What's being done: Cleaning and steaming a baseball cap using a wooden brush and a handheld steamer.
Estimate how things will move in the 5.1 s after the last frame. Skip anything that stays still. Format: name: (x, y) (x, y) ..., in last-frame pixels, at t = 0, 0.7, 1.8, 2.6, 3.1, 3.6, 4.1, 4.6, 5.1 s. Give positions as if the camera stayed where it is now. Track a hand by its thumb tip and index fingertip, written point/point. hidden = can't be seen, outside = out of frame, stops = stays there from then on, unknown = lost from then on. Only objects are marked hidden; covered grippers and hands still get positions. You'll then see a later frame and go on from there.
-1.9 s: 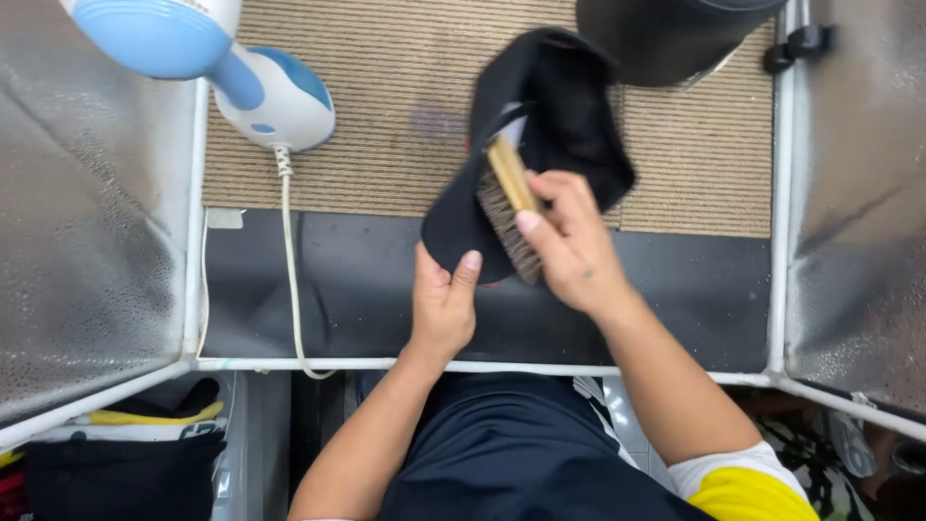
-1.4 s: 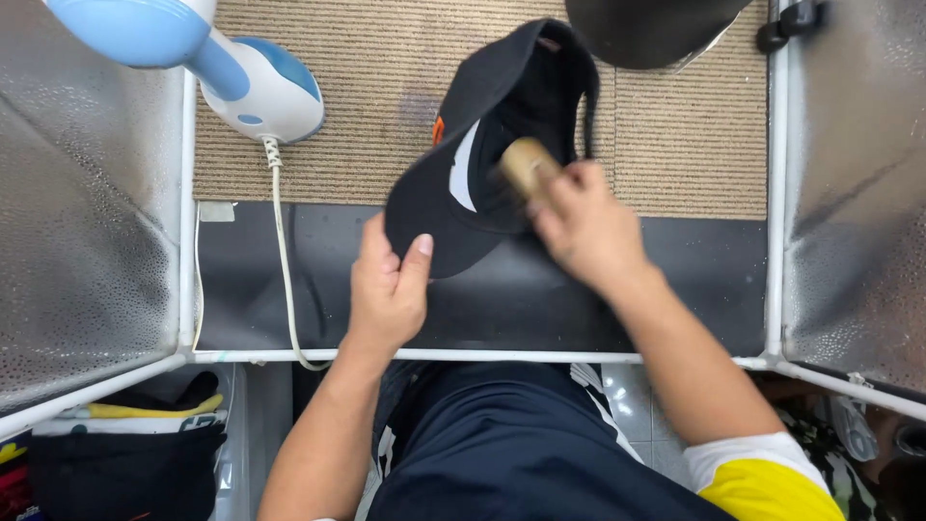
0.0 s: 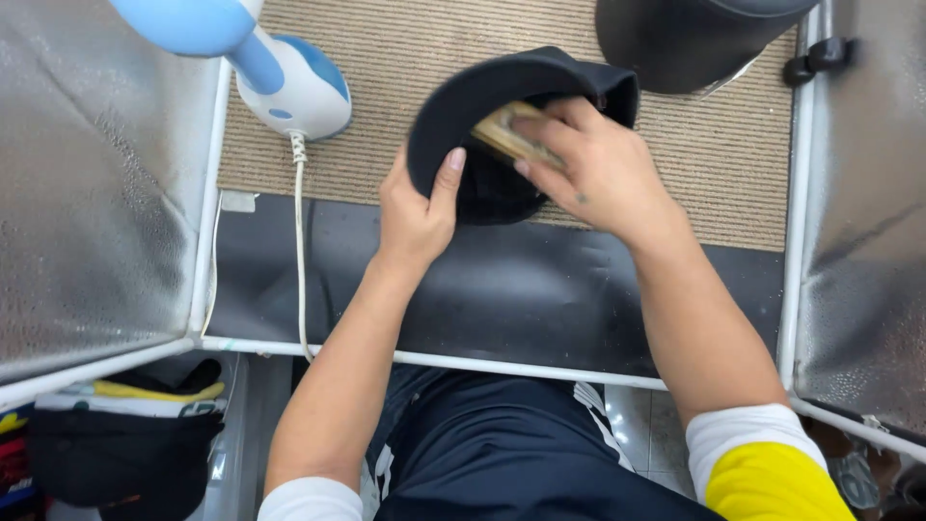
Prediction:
black baseball cap: (499, 123) (544, 117) (536, 132) (573, 117) (583, 117) (567, 140) (571, 130) (587, 123) (581, 135)
wooden bristle brush: (514, 137) (529, 234) (514, 185) (502, 203) (491, 213) (552, 182) (497, 231) (593, 177) (499, 244)
left hand: (454, 156)/(439, 124) (487, 92)/(491, 76) (469, 162)/(472, 162) (526, 93)/(525, 78) (548, 70)/(561, 14) (550, 90)/(547, 77) (541, 78)/(534, 68) (554, 114)/(551, 96) (550, 98)/(542, 81)
right hand: (523, 165)/(516, 124) (551, 253)/(525, 225) (517, 231)/(515, 192) (516, 237)/(517, 208) (502, 244)/(483, 206) (553, 217)/(549, 164) (507, 268)/(487, 229) (589, 217)/(597, 173) (519, 274)/(496, 240)

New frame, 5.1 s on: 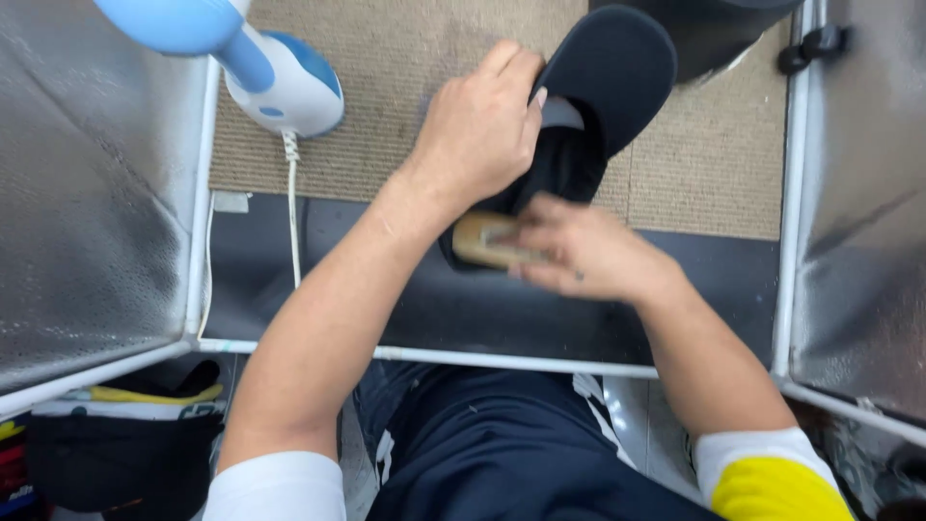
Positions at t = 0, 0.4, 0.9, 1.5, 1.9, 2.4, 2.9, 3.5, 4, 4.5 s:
black baseball cap: (574, 133) (588, 114) (585, 110) (596, 111) (577, 113) (584, 92) (583, 133) (564, 105) (531, 107) (507, 97)
wooden bristle brush: (495, 243) (547, 179) (510, 210) (582, 167) (499, 212) (552, 139) (530, 247) (500, 168) (513, 182) (621, 139)
left hand: (542, 96)/(534, 79) (552, 99)/(543, 84) (542, 98)/(541, 74) (563, 97)/(561, 79) (542, 88)/(538, 60) (541, 111)/(542, 82) (542, 103)/(535, 84) (508, 73)/(506, 61) (485, 74)/(485, 48) (439, 109)/(422, 96)
right hand: (515, 272)/(492, 238) (543, 206)/(544, 149) (515, 228)/(508, 189) (574, 204)/(585, 171) (514, 247)/(519, 217) (537, 177)/(550, 142) (543, 284)/(532, 251) (520, 209)/(515, 168) (531, 214)/(522, 182) (634, 165)/(657, 134)

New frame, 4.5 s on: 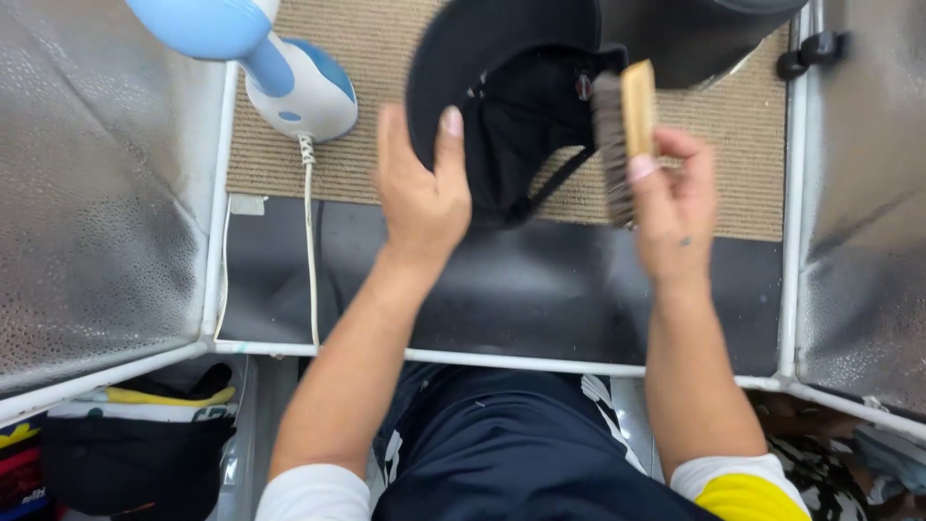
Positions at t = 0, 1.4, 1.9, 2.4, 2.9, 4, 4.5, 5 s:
black baseball cap: (518, 101) (534, 137) (523, 146) (513, 134) (525, 166) (509, 145) (485, 169) (509, 166)
wooden bristle brush: (625, 142) (495, 188) (571, 138) (500, 214) (610, 129) (554, 209) (581, 181) (571, 151)
left hand: (453, 113)/(437, 101) (487, 231)/(486, 220) (490, 228)/(490, 207) (487, 240)/(481, 216) (467, 251)/(462, 222) (498, 257)/(498, 233) (407, 200)/(386, 160) (472, 130)/(420, 13)
right hand: (638, 167)/(660, 137) (499, 194)/(494, 170) (564, 181)/(581, 137) (505, 258)/(503, 227) (606, 161)/(614, 134) (551, 260)/(589, 262) (578, 228)/(608, 153) (568, 193)/(572, 147)

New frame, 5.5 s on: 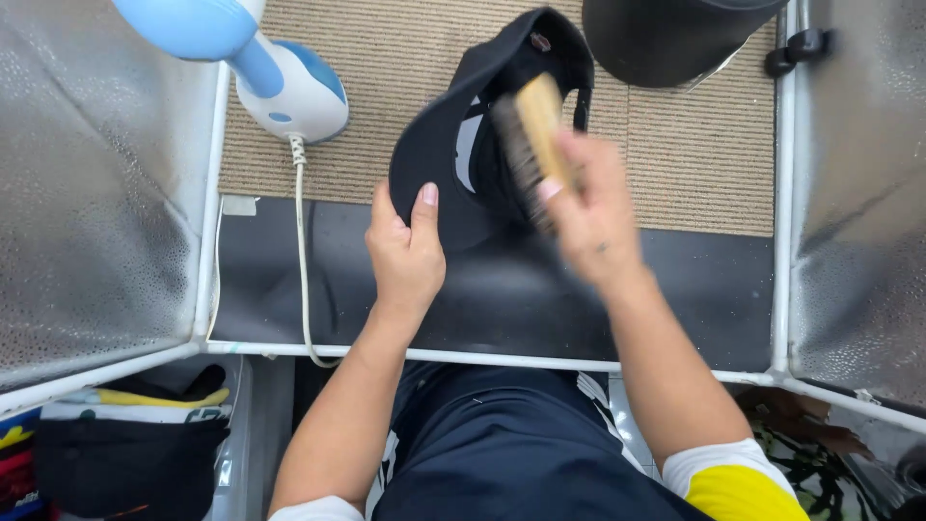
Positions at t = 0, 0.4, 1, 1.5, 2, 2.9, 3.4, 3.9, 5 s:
black baseball cap: (485, 137) (509, 154) (499, 172) (506, 145) (499, 156) (532, 106) (556, 112) (580, 119) (582, 138)
wooden bristle brush: (532, 152) (550, 148) (569, 130) (498, 205) (573, 91) (516, 147) (483, 212) (530, 198) (500, 229)
left hand: (424, 190)/(423, 181) (451, 212)/(437, 195) (432, 215)/(418, 196) (429, 194)/(414, 173) (427, 186)/(412, 159) (494, 41)/(461, 19) (501, 87)/(496, 59) (546, 104)/(573, 42) (541, 110)/(562, 61)
right hand: (545, 182)/(562, 134) (544, 192)/(550, 156) (554, 172)/(557, 136) (503, 263)/(495, 236) (560, 161)/(568, 121) (530, 190)/(520, 152) (498, 251)/(476, 221) (533, 234)/(525, 196) (512, 267)/(489, 238)

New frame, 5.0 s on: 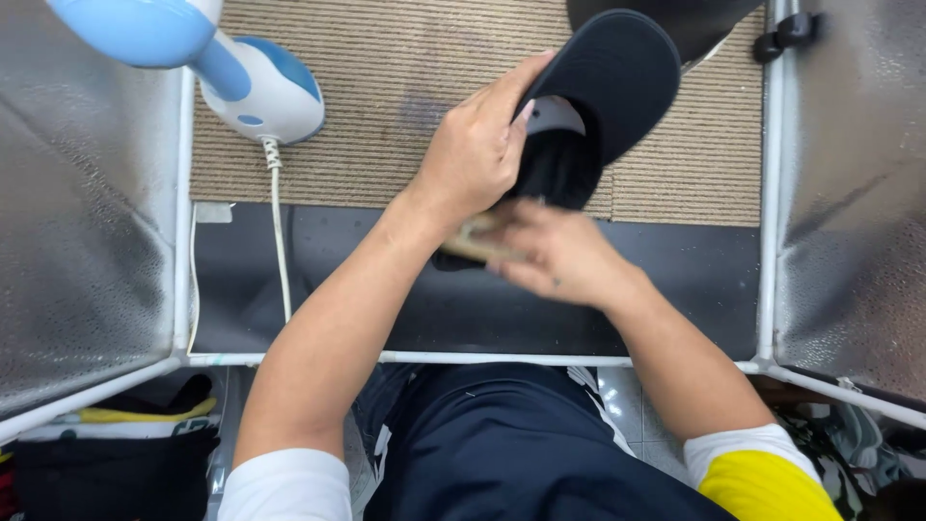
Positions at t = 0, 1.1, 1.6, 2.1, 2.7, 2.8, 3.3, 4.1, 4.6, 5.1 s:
black baseball cap: (567, 133) (511, 99) (500, 99) (451, 117) (509, 168) (505, 164) (493, 157) (488, 135) (486, 156) (481, 153)
wooden bristle brush: (485, 242) (660, 196) (694, 164) (716, 168) stops
white curved cap insert: (709, 54) (709, 54) (709, 54) (709, 54) (709, 54) (709, 54) (717, 52) (485, 175) (480, 176) (503, 154)
left hand: (525, 108)/(545, 56) (438, 91)/(432, 39) (417, 105)/(399, 58) (353, 144)/(291, 123) (449, 208)/(427, 166) (437, 202)/(416, 166) (444, 213)/(405, 171) (419, 217)/(410, 169) (443, 146)/(449, 151) (439, 184)/(434, 163)
right hand: (499, 268)/(475, 239) (691, 217)/(686, 175) (719, 165)/(741, 151) (578, 168)/(577, 149) (529, 93)/(511, 94) (538, 75)/(549, 52) (696, 68)/outside (579, 182)/(551, 149) (510, 164)/(496, 153) (444, 251)/(443, 194)

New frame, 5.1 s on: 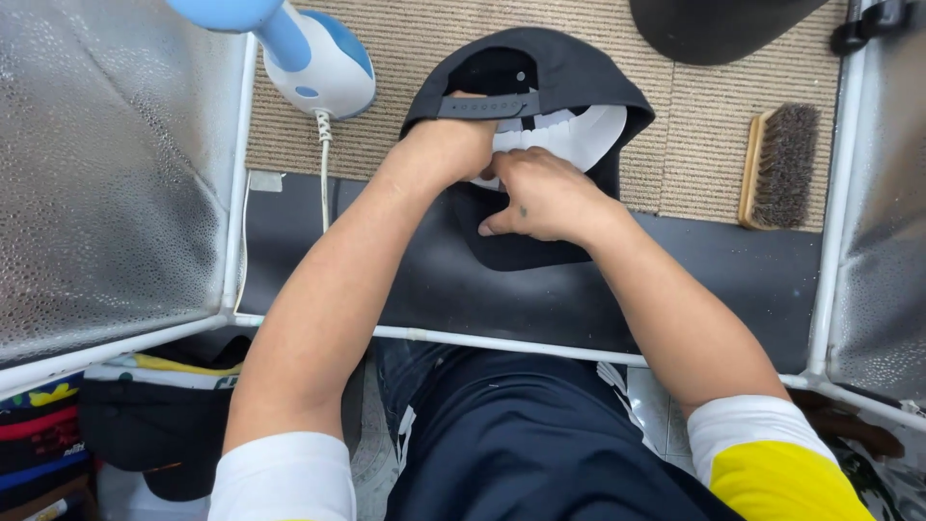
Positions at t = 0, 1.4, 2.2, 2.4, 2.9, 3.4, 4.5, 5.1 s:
black baseball cap: (528, 137) (539, 136) (563, 150) (555, 152) (554, 151) (556, 149) (559, 155) (561, 155)
white curved cap insert: (550, 140) (558, 146) (578, 143) (570, 145) (572, 156) (555, 162) (553, 168) (555, 169)
left hand: (482, 168)/(479, 147) (505, 134)/(506, 126) (535, 172)/(551, 166) (537, 178)/(551, 171) (559, 230)/(551, 180) (532, 236)/(524, 154) (532, 231)/(518, 154) (528, 235)/(510, 165)
right hand: (483, 234)/(486, 178) (580, 198)/(599, 155) (605, 191)/(639, 137) (606, 196)/(626, 144) (601, 151)/(619, 142) (570, 230)/(584, 157) (560, 223)/(588, 174) (564, 225)/(584, 160)

